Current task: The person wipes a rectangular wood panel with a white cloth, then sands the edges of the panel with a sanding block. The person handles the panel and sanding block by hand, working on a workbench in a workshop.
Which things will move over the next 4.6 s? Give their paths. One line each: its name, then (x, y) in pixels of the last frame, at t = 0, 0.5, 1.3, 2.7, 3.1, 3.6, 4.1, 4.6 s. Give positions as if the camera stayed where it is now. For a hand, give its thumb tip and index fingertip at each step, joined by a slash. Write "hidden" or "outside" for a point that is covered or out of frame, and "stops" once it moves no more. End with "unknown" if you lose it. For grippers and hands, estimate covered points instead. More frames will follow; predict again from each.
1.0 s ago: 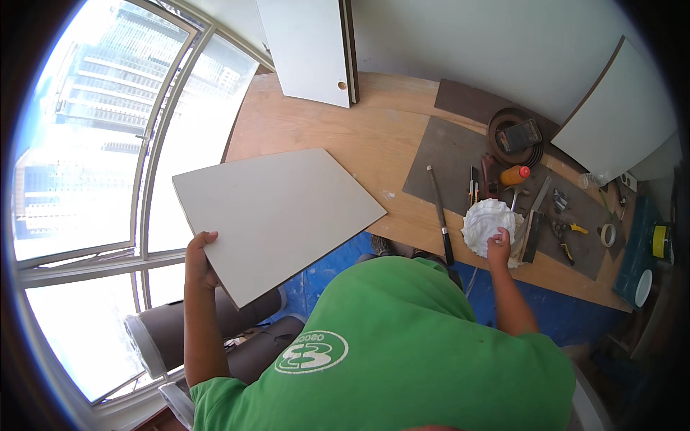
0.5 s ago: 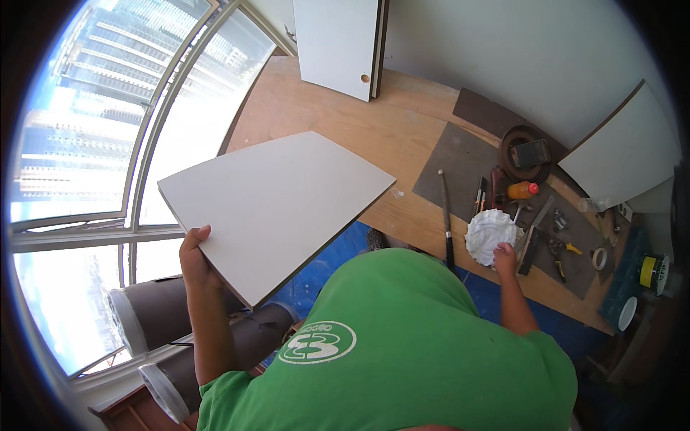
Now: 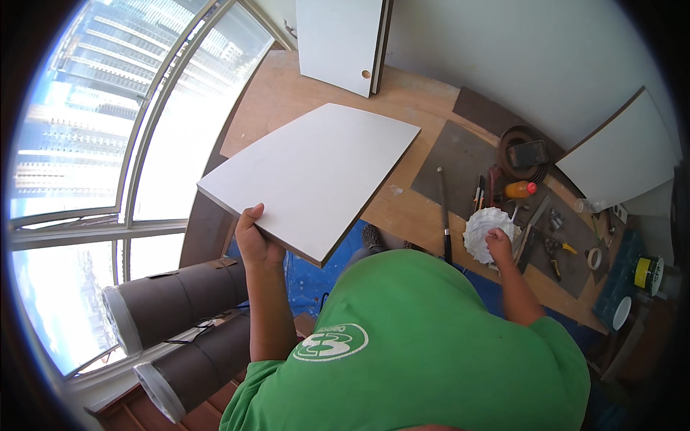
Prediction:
white rectangular wood panel: (315, 178) (341, 186) (367, 184) (374, 176) (375, 178) (375, 179) (371, 178) (368, 177)
left hand: (259, 207)/(266, 188) (304, 231)/(312, 214) (311, 246)/(330, 238) (369, 256)/(372, 262) (382, 264)/(375, 268) (382, 266)/(372, 271) (378, 262)/(366, 270) (375, 254)/(365, 265)
right hand: (486, 237)/(486, 233) (505, 250)/(506, 248) (505, 248)/(507, 245) (497, 258)/(498, 254) (497, 252)/(498, 248) (499, 257)/(500, 252) (484, 256)/(485, 254) (480, 260)/(483, 262)

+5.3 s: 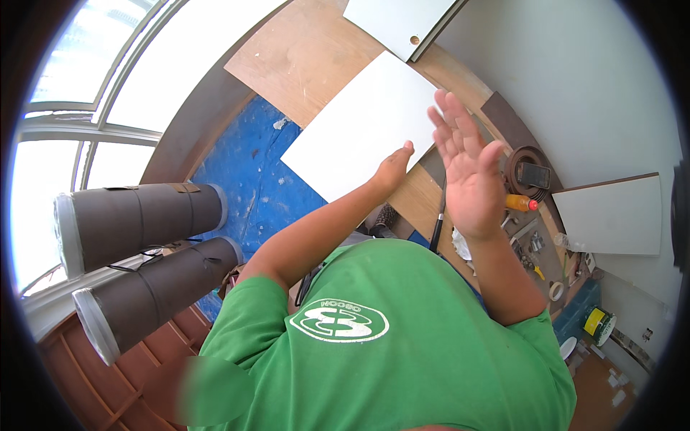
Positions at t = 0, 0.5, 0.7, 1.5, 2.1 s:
white rectangular wood panel: (361, 126) (378, 132) stops
left hand: (411, 139)/(417, 149) (362, 181)/(366, 184) (356, 181)/(355, 183) (370, 233)/(374, 223) (381, 306)/(388, 298)
right hand: (476, 147)/(440, 108) (426, 245)/(430, 242) (427, 265)/(431, 267) (380, 309)/(380, 312) (338, 351)/(337, 351)

